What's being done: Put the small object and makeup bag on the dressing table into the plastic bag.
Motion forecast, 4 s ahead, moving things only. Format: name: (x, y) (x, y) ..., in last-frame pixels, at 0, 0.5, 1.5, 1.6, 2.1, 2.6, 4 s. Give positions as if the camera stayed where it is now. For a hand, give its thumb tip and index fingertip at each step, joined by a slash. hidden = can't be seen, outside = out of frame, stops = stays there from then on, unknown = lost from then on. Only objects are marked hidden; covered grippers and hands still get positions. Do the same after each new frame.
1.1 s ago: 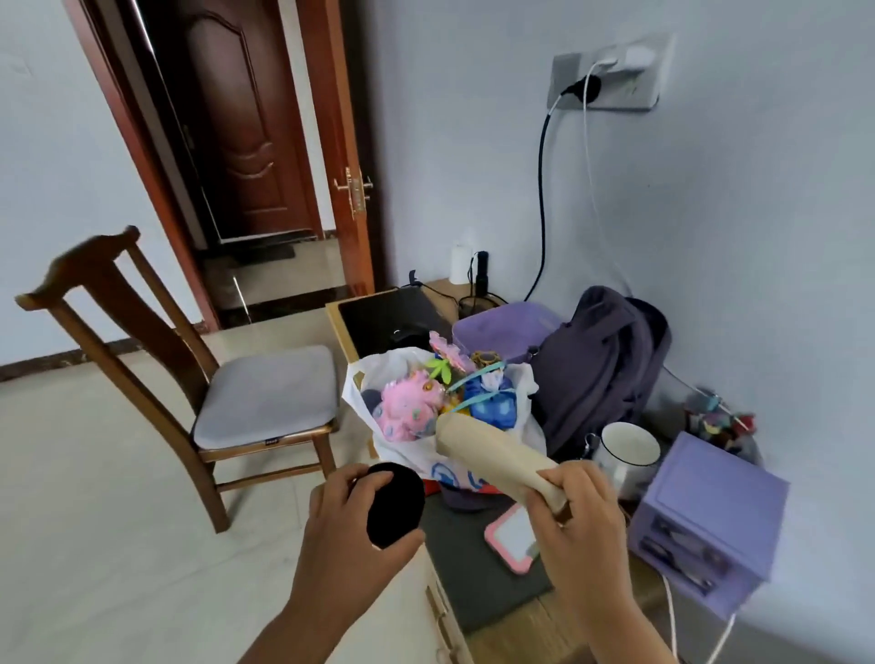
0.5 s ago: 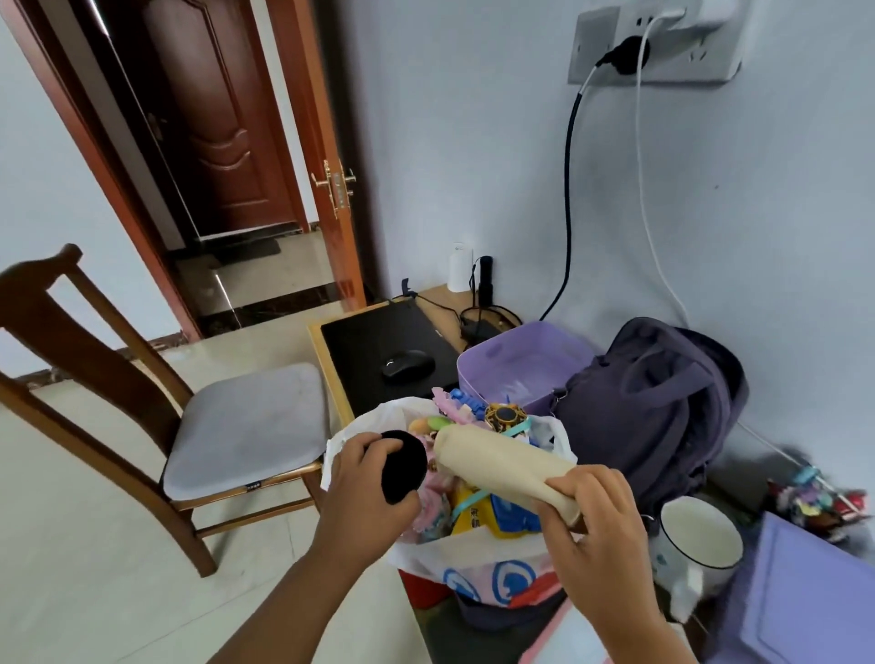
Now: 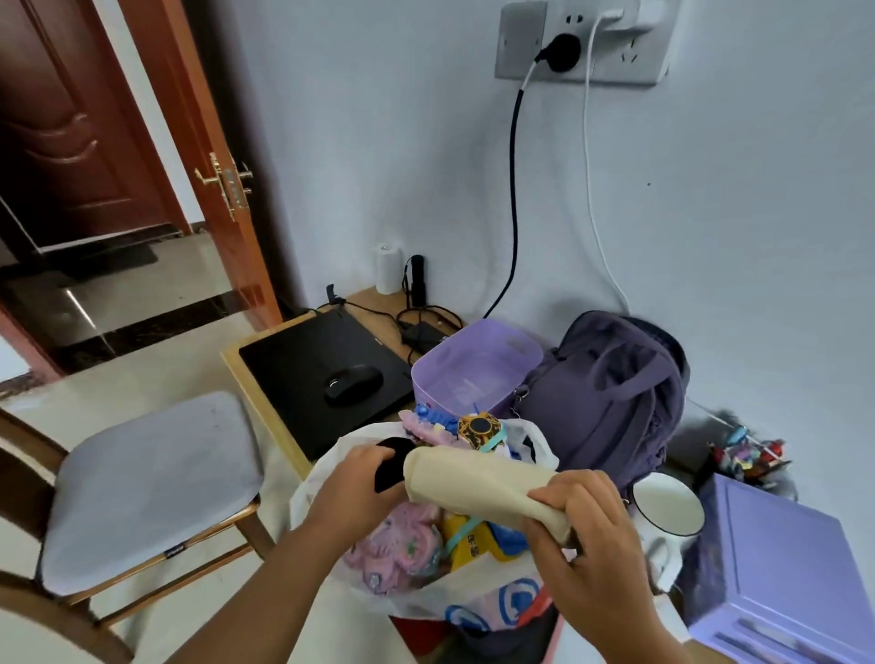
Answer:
small round black object: (392, 461) (328, 495) hidden hidden hidden hidden hidden
beige makeup bag: (484, 489) (397, 455) (390, 484) (389, 486) (397, 506) (421, 491) (419, 477)
white printed plastic bag of toys: (435, 537) (433, 542) (426, 535) (428, 537) (443, 539) (455, 529) (450, 531)
left hand: (417, 485)/(410, 461) (332, 499)/(308, 455) (305, 440)/(306, 420) (312, 440)/(311, 418) (383, 494)/(357, 438) (454, 533)/(423, 445) (466, 440)/(447, 407)
right hand: (525, 510)/(529, 498) (415, 487)/(412, 479) (421, 526)/(385, 521) (414, 534)/(380, 517) (517, 456)/(522, 442) (591, 470)/(597, 488) (523, 421)/(527, 405)

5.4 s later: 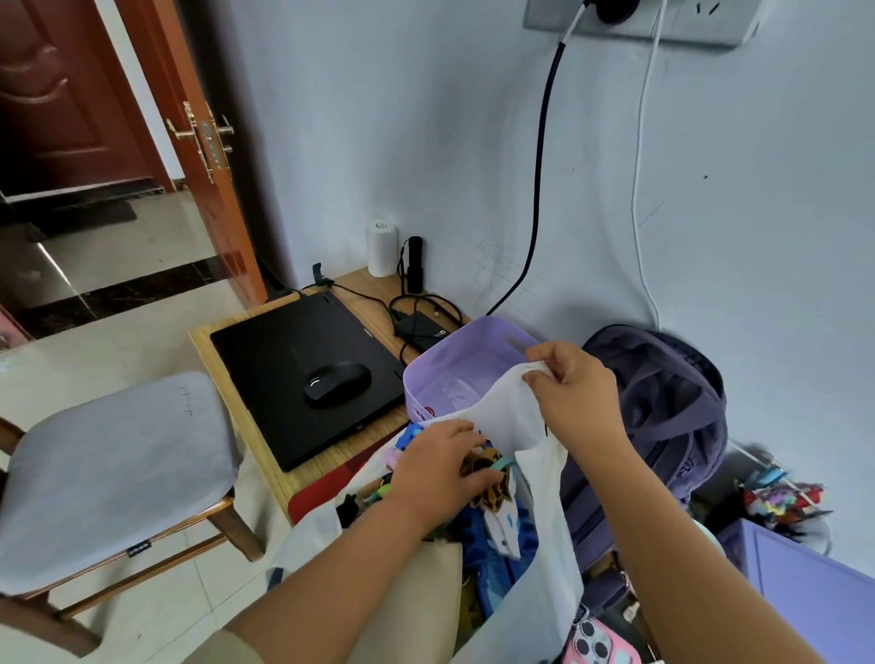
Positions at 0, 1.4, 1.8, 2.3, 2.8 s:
white printed plastic bag of toys: (458, 541) (468, 517) (459, 518) (445, 528) (446, 548)
left hand: (499, 468)/(490, 437) (389, 365)/(396, 377) (402, 384)/(401, 393) (397, 486)/(370, 454) (355, 477)/(340, 507)
right hand: (538, 373)/(525, 355) (647, 404)/(621, 375) (598, 414)/(598, 389) (510, 513)/(558, 517) (604, 572)/(603, 577)

